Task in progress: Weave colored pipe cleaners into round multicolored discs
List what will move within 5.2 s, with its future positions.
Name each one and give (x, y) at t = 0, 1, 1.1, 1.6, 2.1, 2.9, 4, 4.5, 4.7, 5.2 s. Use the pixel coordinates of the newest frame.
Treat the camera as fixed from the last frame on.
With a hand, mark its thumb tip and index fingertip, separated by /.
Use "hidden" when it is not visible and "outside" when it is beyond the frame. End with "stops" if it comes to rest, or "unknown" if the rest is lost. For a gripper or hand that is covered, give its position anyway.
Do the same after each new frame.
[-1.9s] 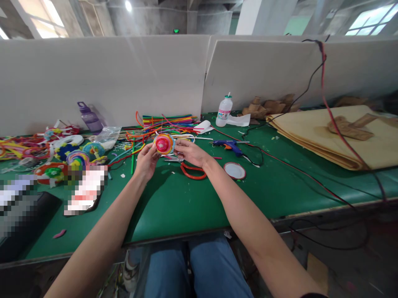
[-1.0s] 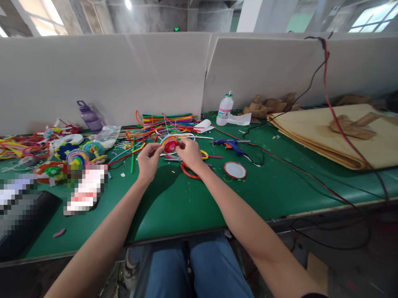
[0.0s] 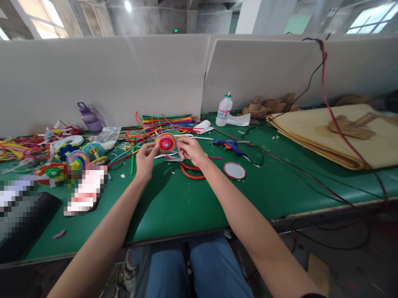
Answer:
round multicolored pipe cleaner disc on a stick: (166, 143) (167, 147) (167, 147) (166, 150) (170, 150) (168, 154) stops
left hand: (160, 145)/(157, 144) (161, 148)/(161, 145) (161, 149)/(160, 147) (160, 147)/(158, 151) (163, 151)/(165, 153) (162, 152)/(162, 155) (165, 153)/(165, 156) (163, 148)/(162, 144) (166, 153)/(166, 154) (164, 152)/(163, 154)
right hand: (173, 142)/(178, 145) (177, 145)/(169, 144) (176, 145)/(169, 145) (174, 145)/(172, 148) (179, 144)/(176, 147) (191, 125)/(190, 133) (170, 151)/(165, 151) (170, 147)/(168, 151) (169, 147)/(169, 151) (166, 148)/(170, 152)

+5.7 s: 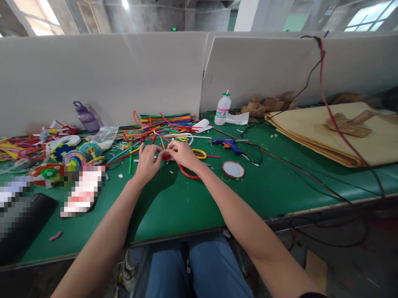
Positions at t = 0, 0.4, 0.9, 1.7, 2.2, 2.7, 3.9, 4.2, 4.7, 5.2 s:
left hand: (162, 152)/(162, 155) (164, 154)/(163, 155) (163, 155)/(163, 155) (160, 155)/(164, 154) (162, 152)/(167, 152) (163, 153)/(165, 154) (163, 154)/(165, 156) (163, 155)/(165, 156) (163, 158)/(166, 157) (165, 156)/(170, 152)

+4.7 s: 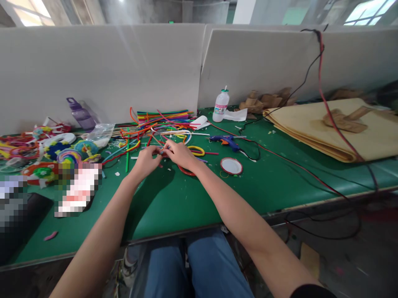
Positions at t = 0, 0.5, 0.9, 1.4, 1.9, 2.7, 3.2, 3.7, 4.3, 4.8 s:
left hand: (160, 156)/(164, 154) (162, 153)/(168, 149) (163, 151)/(168, 146) (163, 152)/(166, 143) (163, 150)/(165, 143) (162, 147)/(160, 141) (164, 148)/(163, 145) (162, 147)/(158, 143) (162, 146)/(160, 143) (161, 147)/(160, 140)
right hand: (165, 150)/(164, 150) (166, 147)/(166, 148) (166, 145)/(168, 147) (166, 146)/(169, 148) (166, 145)/(167, 147) (170, 138)/(167, 141) (166, 145)/(167, 148) (164, 146)/(167, 150) (164, 146)/(166, 148) (164, 144)/(167, 146)

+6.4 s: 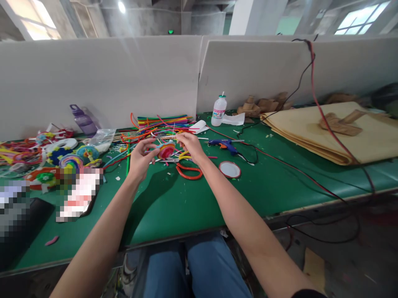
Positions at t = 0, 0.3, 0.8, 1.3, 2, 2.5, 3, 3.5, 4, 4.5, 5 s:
round multicolored pipe cleaner disc on a stick: (166, 151) (163, 151) (162, 152) (158, 151) (162, 142) (162, 143) (160, 144) (160, 144) (164, 147) stops
left hand: (160, 149)/(155, 141) (155, 145)/(152, 140) (154, 145)/(145, 142) (150, 143)/(143, 141) (157, 145)/(156, 147) (157, 146)/(156, 147) (154, 144)/(154, 146) (154, 144)/(154, 146) (156, 146)/(157, 147) stops
right hand: (176, 135)/(176, 139) (170, 142)/(170, 145) (167, 141)/(170, 143) (164, 144)/(166, 143) (171, 139)/(172, 139) (169, 142)/(170, 142) (173, 139)/(171, 138) (173, 139)/(172, 142) (171, 143)/(170, 143) (172, 146)/(170, 140) (174, 141)/(174, 141)

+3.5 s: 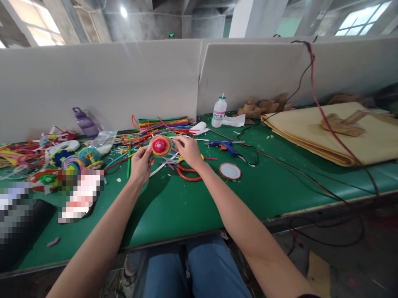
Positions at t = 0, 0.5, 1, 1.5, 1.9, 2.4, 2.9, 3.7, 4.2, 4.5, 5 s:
round multicolored pipe cleaner disc on a stick: (160, 146) (163, 149) (160, 148) (161, 149) (164, 157) (155, 148) (155, 145) (161, 151) stops
left hand: (154, 146)/(155, 148) (156, 148)/(157, 149) (156, 148)/(156, 149) (156, 148)/(156, 150) (158, 153)/(159, 154) (145, 146)/(147, 145) (143, 146)/(145, 145) (152, 151)/(156, 148) stops
right hand: (173, 140)/(172, 144) (171, 144)/(170, 145) (172, 148)/(170, 142) (173, 143)/(174, 143) (179, 157)/(177, 157) (173, 144)/(172, 147) (170, 140)/(170, 145) (165, 143)/(165, 146) (167, 145)/(164, 148) (168, 144)/(166, 145) (167, 145)/(167, 148)

